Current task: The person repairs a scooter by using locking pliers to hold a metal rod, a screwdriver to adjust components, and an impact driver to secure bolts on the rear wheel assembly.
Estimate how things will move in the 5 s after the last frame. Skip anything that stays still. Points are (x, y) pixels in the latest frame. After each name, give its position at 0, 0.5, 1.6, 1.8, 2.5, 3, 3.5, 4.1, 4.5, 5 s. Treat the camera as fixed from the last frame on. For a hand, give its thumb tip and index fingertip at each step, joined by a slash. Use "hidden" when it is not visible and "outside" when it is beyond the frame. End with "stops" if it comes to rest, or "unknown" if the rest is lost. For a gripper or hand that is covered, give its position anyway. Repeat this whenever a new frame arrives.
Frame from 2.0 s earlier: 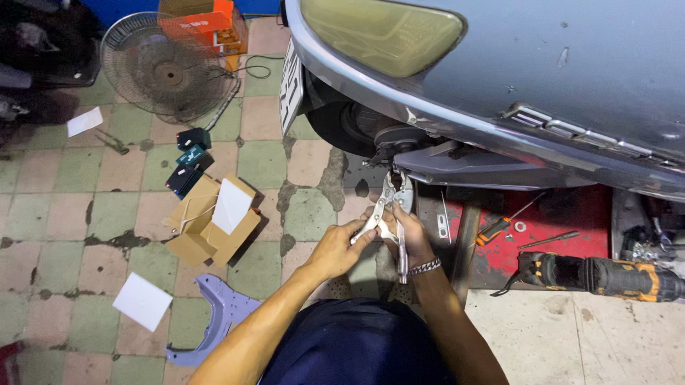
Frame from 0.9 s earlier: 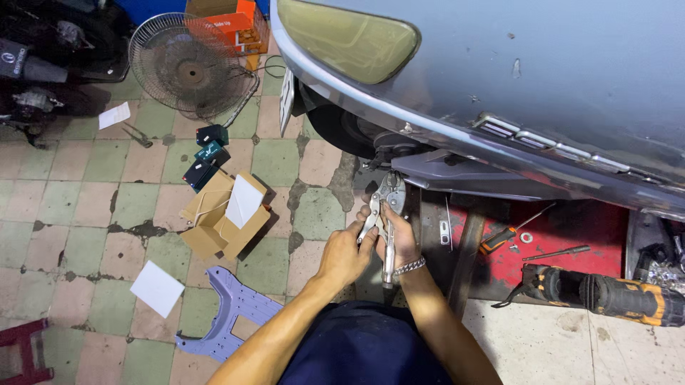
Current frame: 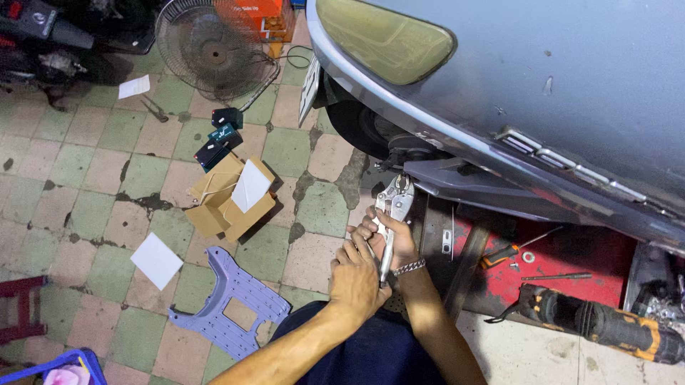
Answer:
left hand: (391, 292)/(350, 234) (379, 284)/(358, 238) (358, 269)/(370, 249) (337, 263)/(346, 250) (364, 232)/(360, 229) (369, 225)/(360, 218) (371, 223)/(364, 224) (371, 223)/(364, 223) (375, 226)/(366, 219) (385, 288)/(357, 236)
right hand: (379, 211)/(373, 216) (380, 206)/(377, 218) (368, 232)/(374, 225) (382, 247)/(386, 241) (396, 208)/(375, 202) (392, 205)/(372, 197) (391, 203)/(372, 194) (390, 203)/(372, 193) (386, 202)/(371, 192) (382, 205)/(369, 208)

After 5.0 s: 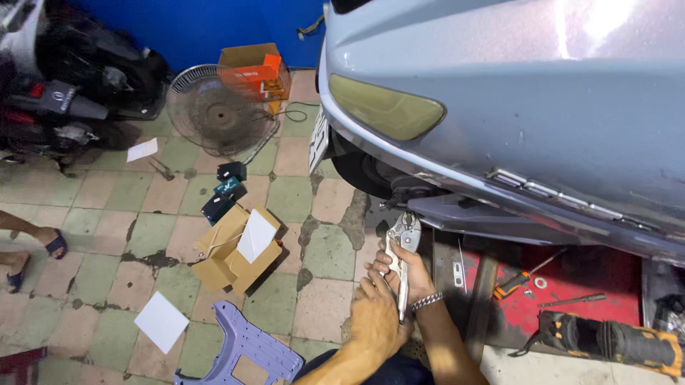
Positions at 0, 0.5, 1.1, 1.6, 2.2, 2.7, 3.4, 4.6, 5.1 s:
silver locking pliers: (399, 250) (401, 252) (400, 254) (398, 256) (403, 268) (401, 257) stops
left hand: (406, 324)/(373, 274) (404, 310)/(374, 270) (387, 289)/(392, 294) (380, 308)/(386, 270) (376, 289)/(376, 281) (380, 272)/(373, 269) (389, 268)/(380, 266) (398, 275)/(378, 267) (416, 327)/(371, 276)
right hand: (393, 242)/(382, 246) (388, 243)/(386, 250) (386, 255)/(394, 264) (384, 274)/(397, 273) (405, 264)/(389, 267) (405, 242)/(382, 239) (405, 240)/(386, 237) (401, 245)/(386, 242) (394, 243)/(385, 245)

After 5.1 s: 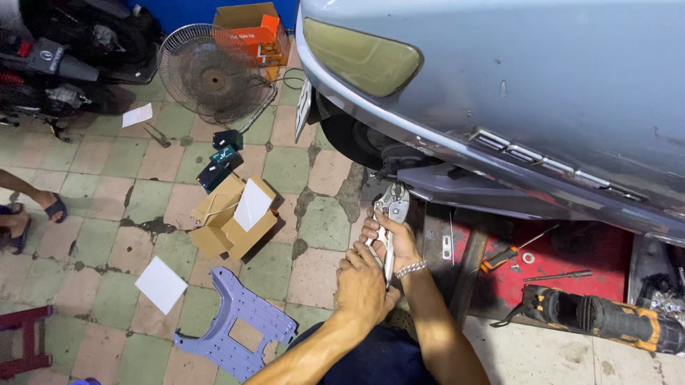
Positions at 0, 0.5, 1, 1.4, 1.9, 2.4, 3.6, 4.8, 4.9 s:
left hand: (395, 294)/(354, 244) (395, 289)/(366, 252) (392, 288)/(371, 249) (370, 264)/(373, 260) (361, 266)/(360, 257) (357, 258)/(358, 247) (368, 232)/(361, 232) (384, 295)/(345, 237) (382, 295)/(343, 239)
right hand: (379, 212)/(370, 214) (382, 210)/(375, 216) (373, 215)/(369, 220) (374, 234)/(380, 235) (368, 233)/(373, 236) (393, 226)/(373, 219) (392, 207)/(371, 203) (378, 214)/(364, 214) (377, 213)/(368, 217)

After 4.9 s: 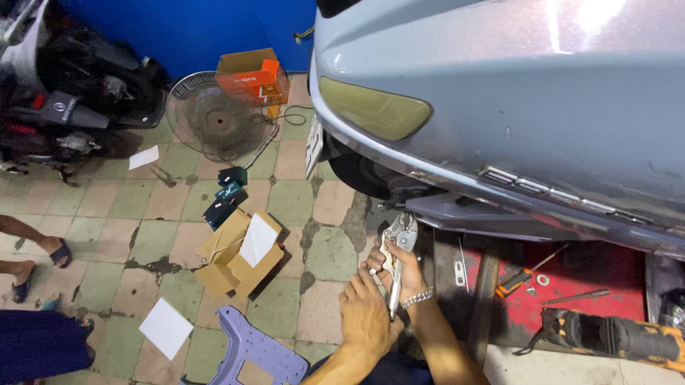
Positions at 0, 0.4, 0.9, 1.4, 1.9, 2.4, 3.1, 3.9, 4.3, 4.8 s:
left hand: (400, 324)/(357, 269) (401, 316)/(374, 273) (396, 320)/(371, 273) (397, 314)/(385, 279) (383, 283)/(381, 283) (377, 298)/(379, 278) (355, 299)/(368, 278) (379, 262)/(374, 261) (384, 262)/(378, 262) (385, 262)/(378, 260)
right hand: (389, 241)/(380, 245) (385, 238)/(382, 244) (386, 236)/(383, 245) (382, 245)/(380, 249) (383, 248)/(393, 245) (379, 268)/(391, 267) (393, 281)/(394, 286) (403, 237)/(382, 231) stops

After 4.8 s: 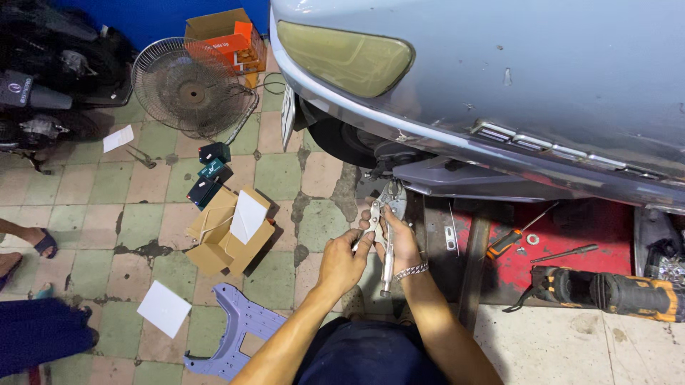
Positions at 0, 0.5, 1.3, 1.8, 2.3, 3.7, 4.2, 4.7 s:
left hand: (372, 234)/(364, 232) (404, 297)/(349, 239) (385, 269)/(364, 243) (392, 282)/(384, 260) (379, 281)/(381, 261) (370, 236)/(361, 237) stops
right hand: (387, 204)/(366, 201) (376, 212)/(367, 214) (377, 209)/(375, 222) (374, 218)/(376, 227) (374, 239)/(390, 237) (388, 210)/(372, 210) stops

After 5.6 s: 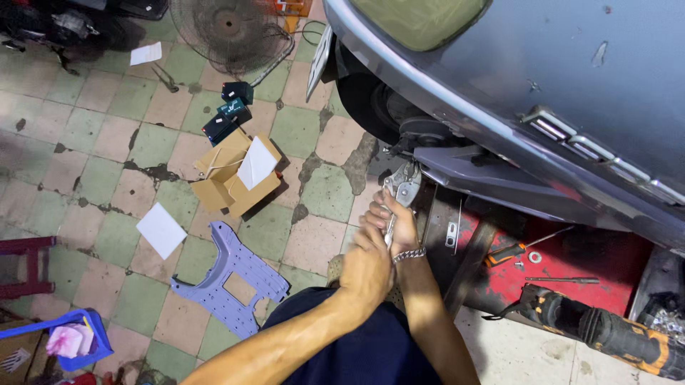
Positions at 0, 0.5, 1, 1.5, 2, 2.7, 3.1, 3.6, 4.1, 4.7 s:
left hand: (391, 254)/(361, 219) (383, 265)/(366, 227) (365, 244)/(379, 229) (357, 228)/(357, 226) (368, 214)/(359, 209) (373, 216)/(365, 210) (373, 217)/(365, 209) (382, 222)/(368, 209) (388, 271)/(368, 219) (385, 264)/(367, 224)
right hand: (387, 191)/(383, 204) (377, 197)/(374, 204) (374, 213)/(387, 204) (408, 204)/(382, 197) (405, 189)/(379, 179) (402, 188)/(378, 178) (401, 188)/(377, 178) (398, 185)/(379, 184) (385, 192)/(381, 200) (378, 197)/(375, 203)

